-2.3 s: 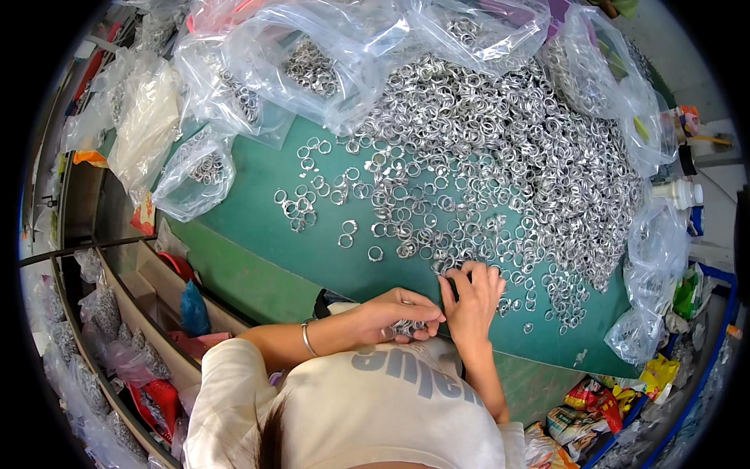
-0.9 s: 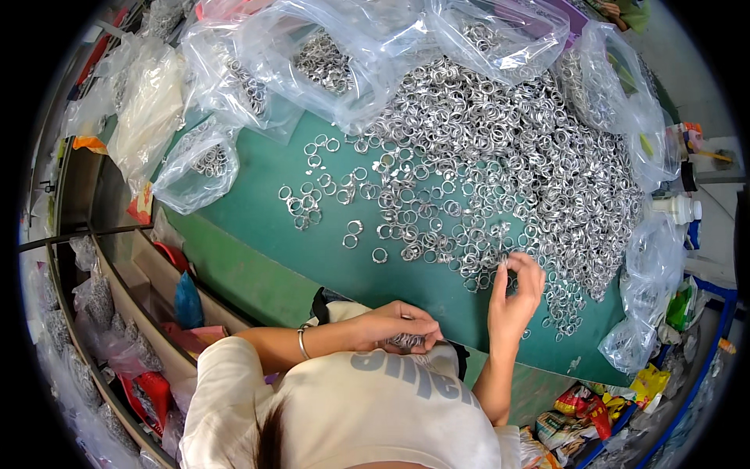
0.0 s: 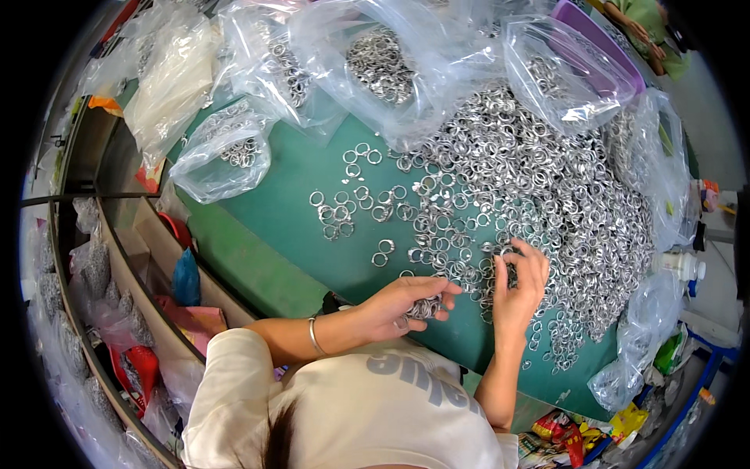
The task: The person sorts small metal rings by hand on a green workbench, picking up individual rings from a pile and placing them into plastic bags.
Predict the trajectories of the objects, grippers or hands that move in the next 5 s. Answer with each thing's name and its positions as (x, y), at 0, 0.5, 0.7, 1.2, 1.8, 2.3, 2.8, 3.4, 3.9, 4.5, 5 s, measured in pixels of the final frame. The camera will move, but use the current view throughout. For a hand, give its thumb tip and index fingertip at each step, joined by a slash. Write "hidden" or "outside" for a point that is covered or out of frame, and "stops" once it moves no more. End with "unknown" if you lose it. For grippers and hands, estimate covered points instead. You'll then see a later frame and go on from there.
clear plastic bag of silver rings: (285, 73) (285, 73) (285, 73) (285, 73) (285, 73) (285, 73) (300, 71) (284, 73) stops
handful of silver rings: (424, 308) (415, 305) (394, 271) (275, 111) hidden hidden hidden hidden hidden hidden hidden
left hand: (439, 281)/(453, 294) (431, 271)/(448, 284) (399, 240)/(419, 248) (264, 84)/(275, 80) (304, 107)/(313, 82) (304, 166)/(294, 134) (282, 103)/(270, 110) (344, 205)/(354, 171) (339, 219)/(347, 199) (359, 180)/(359, 166) (345, 181)/(346, 165)
right hand: (498, 258)/(507, 258) (469, 295)/(468, 290) (460, 299)/(457, 297) (465, 300)/(464, 296) (445, 292)/(445, 287) (372, 198)/(362, 163) (350, 80)/(354, 63) (377, 211)/(373, 188) (400, 229)/(386, 208) (386, 211)/(382, 194) (401, 231)/(403, 221)

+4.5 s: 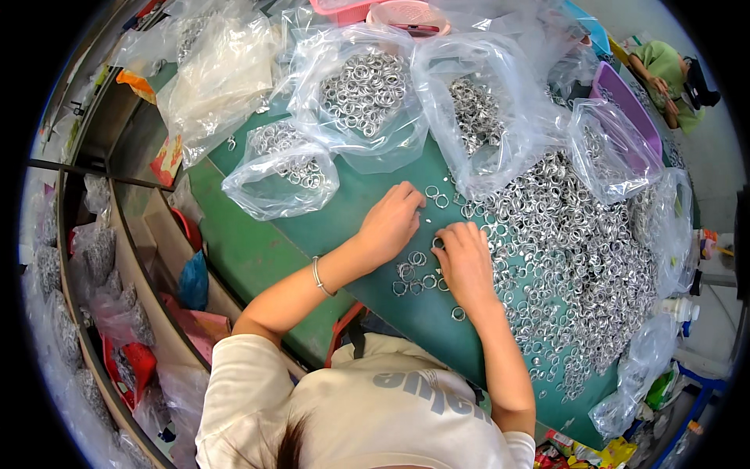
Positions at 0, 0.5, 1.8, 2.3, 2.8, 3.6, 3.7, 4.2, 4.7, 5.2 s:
handful of silver rings: hidden (405, 212) (386, 216) hidden hidden (438, 252) (440, 254) hidden hidden hidden
left hand: (417, 218)/(420, 205) (405, 217)/(407, 202) (408, 223)/(403, 223) (415, 254)/(419, 246) (449, 237)/(457, 225) (454, 238)/(449, 255) (460, 241)/(463, 252) (459, 266)/(463, 255) (467, 278)/(465, 272) (491, 263)/(496, 252)
right hand: (440, 250)/(440, 235) (453, 270)/(456, 261) (479, 264)/(470, 274) (469, 298)/(473, 288) (483, 284)/(491, 273) (466, 298)/(475, 274) (463, 314)/(470, 287) (517, 318)/(519, 312) (495, 272)/(501, 268) (522, 279)/(525, 283)

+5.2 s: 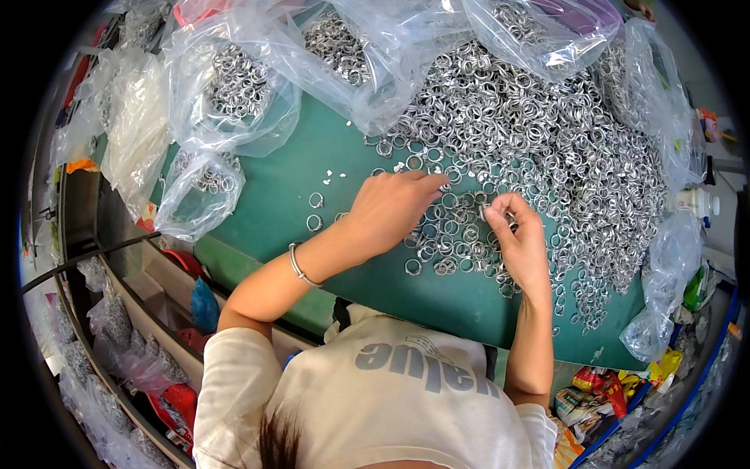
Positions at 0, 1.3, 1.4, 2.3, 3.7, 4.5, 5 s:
small bunch of silver rings: (510, 218) hidden hidden (505, 251) (495, 244) (490, 223) (494, 222)
left hand: (436, 199)/(440, 184) (422, 224)/(429, 216) (421, 224)/(428, 217) (442, 230)/(441, 216) (428, 209)/(420, 202) (441, 187)/(445, 168) (417, 162)/(411, 178)
right hand: (483, 206)/(488, 210) (453, 234)/(453, 219) (454, 234)/(453, 219) (501, 241)/(497, 235) (476, 233)/(482, 220) (478, 218)/(482, 215) (461, 181)/(469, 184)

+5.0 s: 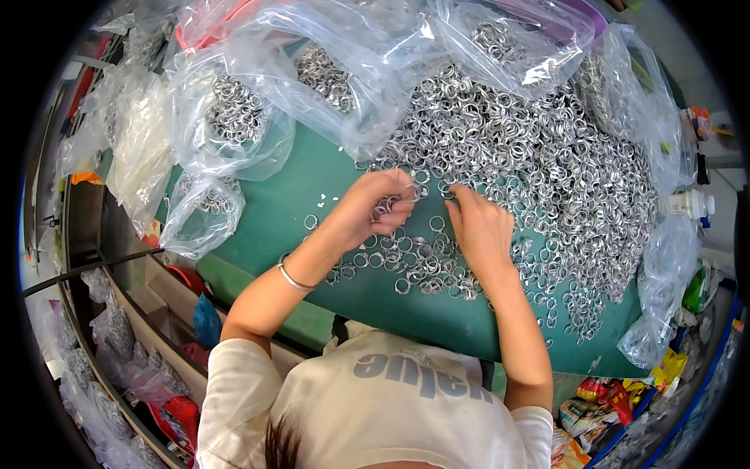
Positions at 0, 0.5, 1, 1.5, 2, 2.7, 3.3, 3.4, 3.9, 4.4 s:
handful of silver rings: (383, 208) (391, 196) (396, 218) (402, 242) (419, 293) (443, 301) hidden hidden hidden (474, 281)
small bunch of silver rings: (482, 239) (485, 238) (516, 249) (518, 260) (520, 272) hidden hidden hidden (538, 279) (542, 293)
left hand: (406, 184)/(400, 199) (419, 190)/(422, 191) (436, 177)/(437, 166) (421, 208)/(429, 232) (436, 268)/(454, 280) (466, 315)/(464, 318) (468, 260)/(472, 254) (474, 269)/(473, 263) (473, 279)/(482, 276) (477, 282)/(482, 274)
right hand: (451, 200)/(458, 203) (486, 217)/(485, 222) (520, 226)/(504, 222) (473, 233)/(480, 227) (532, 263)/(524, 246) (503, 280)/(508, 276) (493, 275)/(501, 271) (492, 271)/(500, 268) (537, 275)/(538, 274) (529, 284)/(529, 274)

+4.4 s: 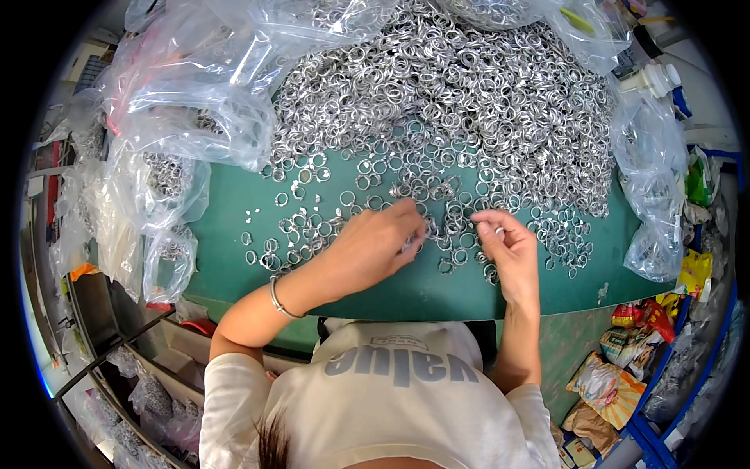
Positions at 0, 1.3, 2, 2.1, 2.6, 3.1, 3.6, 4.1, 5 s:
handful of silver rings: (409, 243) (402, 263) (394, 272) (393, 270) (392, 268) (391, 257) (390, 274) (407, 276) (408, 175)
small bunch of silver rings: (495, 232) (442, 255) (437, 272) (437, 268) (435, 274) (429, 273) (428, 292) (435, 289) hidden
left hand: (414, 244)/(415, 233) (433, 278)/(424, 251) (422, 277)/(431, 279) (423, 273)/(430, 279) (426, 268)/(428, 286) (428, 259)/(425, 280) (426, 281)/(415, 301) (425, 283)/(415, 286) (422, 175)/(419, 171)
right hand: (476, 227)/(473, 217) (447, 243)/(440, 244) (436, 261)/(435, 261) (438, 256)/(439, 261) (438, 269)/(441, 269) (439, 284)/(450, 276) (429, 296)/(437, 291) (453, 293)/(457, 292) (437, 184)/(454, 177)

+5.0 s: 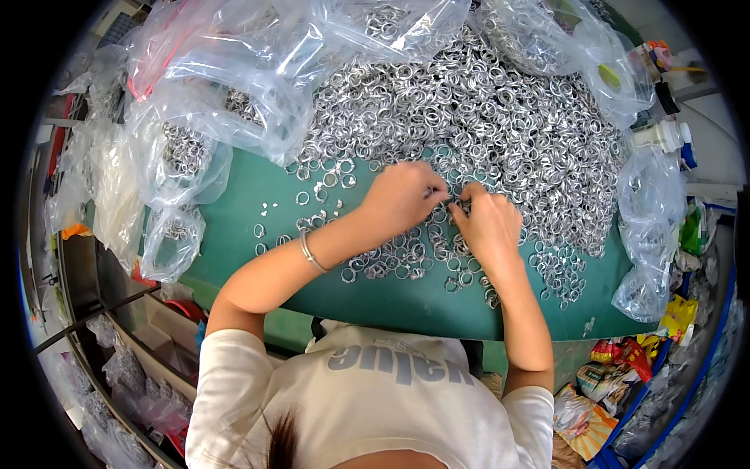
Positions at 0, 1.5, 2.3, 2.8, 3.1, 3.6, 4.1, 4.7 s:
handful of silver rings: (429, 193) (410, 184) (394, 188) (383, 191) (392, 210) (393, 230) (359, 213) (363, 258)
small bunch of silver rings: hidden hidden hidden (466, 223) (456, 235) hidden hidden hidden
left hand: (442, 196)/(439, 192) (416, 188)/(416, 181) (400, 192)/(406, 181) (410, 199)/(413, 203) (421, 225)/(425, 226) (431, 235)/(432, 240) (369, 216)/(365, 209) (373, 200)/(375, 189)
right hand: (454, 206)/(470, 202) (482, 201)/(485, 200) (440, 198)/(443, 188) (430, 223)/(432, 192) (420, 237)/(414, 205) (439, 238)/(421, 217) (460, 219)/(444, 229) (429, 211)/(433, 208)

